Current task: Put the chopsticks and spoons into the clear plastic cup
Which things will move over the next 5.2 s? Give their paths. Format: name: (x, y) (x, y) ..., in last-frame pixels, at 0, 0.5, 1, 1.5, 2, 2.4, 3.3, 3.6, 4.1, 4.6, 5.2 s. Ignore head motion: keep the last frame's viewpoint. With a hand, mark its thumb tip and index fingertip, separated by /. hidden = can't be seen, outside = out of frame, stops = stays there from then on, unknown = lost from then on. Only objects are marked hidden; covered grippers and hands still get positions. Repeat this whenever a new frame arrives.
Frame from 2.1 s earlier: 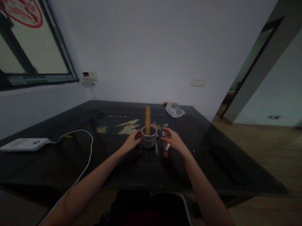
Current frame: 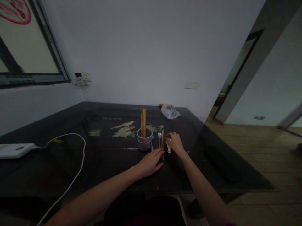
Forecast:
left hand: (162, 165)/(166, 153) (162, 166)/(165, 152) (162, 166)/(164, 154) (162, 166)/(165, 156) (162, 166)/(166, 156) (161, 166)/(166, 155) (158, 148)/(159, 145) (158, 150)/(159, 148) (158, 151)/(159, 150) stops
right hand: (167, 138)/(167, 136) (164, 133)/(165, 135) (162, 133)/(164, 132) (162, 135)/(163, 132) (162, 135)/(163, 132) (162, 128)/(164, 132) (154, 133)/(159, 136) (156, 136)/(157, 136) (158, 139)/(157, 137) stops

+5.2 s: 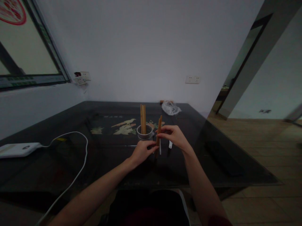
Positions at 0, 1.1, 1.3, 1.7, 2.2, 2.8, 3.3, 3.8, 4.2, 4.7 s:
bunch of wooden chopsticks: (158, 136) (159, 136) (159, 136) (159, 136) (161, 116) (149, 116) (148, 118) (148, 120) stops
left hand: (158, 147)/(160, 146) (144, 137)/(137, 123) (148, 142)/(139, 125) (148, 142)/(139, 125) (148, 142)/(143, 130) stops
right hand: (157, 135)/(157, 133) (157, 134)/(157, 132) (157, 134)/(157, 133) (157, 133)/(158, 132) (160, 113)/(159, 112) (145, 114)/(148, 114) (145, 115)/(147, 114) (145, 117)/(148, 117) (145, 118)/(148, 118) (144, 120)/(147, 120)

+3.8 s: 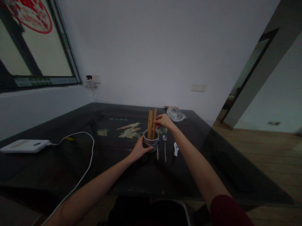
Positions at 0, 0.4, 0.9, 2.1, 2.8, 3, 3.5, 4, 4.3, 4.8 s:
white soup spoon: (176, 148) (176, 148) (176, 148) (176, 148) (176, 148) (180, 149) (181, 149) (174, 150) (168, 152) (163, 158)
left hand: (153, 148)/(149, 135) (153, 148)/(149, 136) (153, 148)/(149, 135) (153, 147)/(148, 136) (153, 147)/(148, 135) (153, 147)/(148, 134) (148, 141)/(145, 129) (146, 138)/(147, 139) (156, 151)/(154, 156) (156, 150)/(152, 158)
right hand: (151, 122)/(154, 122) (151, 123)/(154, 123) (151, 125)/(153, 125) (167, 125)/(166, 128) (179, 143)/(181, 143) (179, 145)/(182, 146) (179, 146)/(180, 146) (174, 145)/(174, 146) (166, 144)/(167, 148) (158, 149)/(161, 152)

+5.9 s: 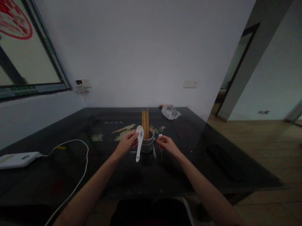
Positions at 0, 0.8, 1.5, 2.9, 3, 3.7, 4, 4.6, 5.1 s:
white soup spoon: (140, 141) (143, 129) (143, 132) (142, 136) stops
left hand: (140, 133)/(138, 140) (140, 127)/(140, 132) (141, 131)/(140, 134) (142, 141)/(139, 131) (143, 144)/(140, 131) (147, 149)/(144, 137) stops
right hand: (156, 141)/(158, 142) (146, 148)/(147, 132) (146, 148)/(147, 134) (146, 149)/(147, 133) (147, 149)/(147, 134) (156, 142)/(153, 137) (158, 139)/(158, 140) (154, 143)/(156, 143) (154, 143)/(156, 142)

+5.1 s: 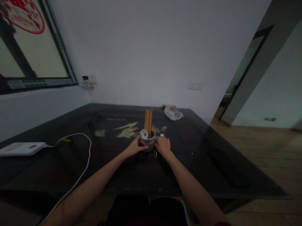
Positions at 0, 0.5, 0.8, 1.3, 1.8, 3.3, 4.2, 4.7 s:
metal spoon with a wide handle: (156, 148) (159, 143) (162, 135) (165, 128) (157, 126) (153, 129) stops
left hand: (148, 148)/(146, 134) (148, 148)/(146, 134) (148, 147)/(146, 135) (148, 147)/(146, 135) (149, 148)/(146, 135) (149, 147)/(146, 135) (148, 146)/(145, 133) (145, 141)/(143, 131)
right hand: (155, 142)/(157, 142) (159, 137)/(159, 139) (159, 131)/(161, 134) (165, 126)/(166, 127) (157, 124)/(158, 126) (155, 130)/(154, 130) (164, 133)/(163, 136) (163, 142)/(164, 145)

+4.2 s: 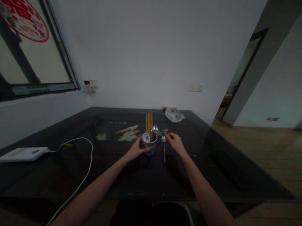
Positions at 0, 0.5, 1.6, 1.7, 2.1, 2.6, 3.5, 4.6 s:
long thin metal spoon: (164, 147) (164, 147) (164, 147) (164, 147) (170, 147) (173, 143) (151, 123) (151, 126)
left hand: (150, 149)/(147, 136) (147, 145)/(145, 134) (173, 154)/(176, 152) (171, 152)/(173, 149) (170, 143)/(169, 143) (171, 147)/(170, 145) (148, 122)/(144, 122) (150, 130)/(149, 131)
right hand: (166, 135)/(165, 139) (165, 145)/(166, 147) (170, 145)/(171, 146) (172, 144)/(173, 145) (172, 144)/(174, 145) (175, 144)/(176, 145) (165, 143)/(163, 142) (149, 151)/(152, 136)

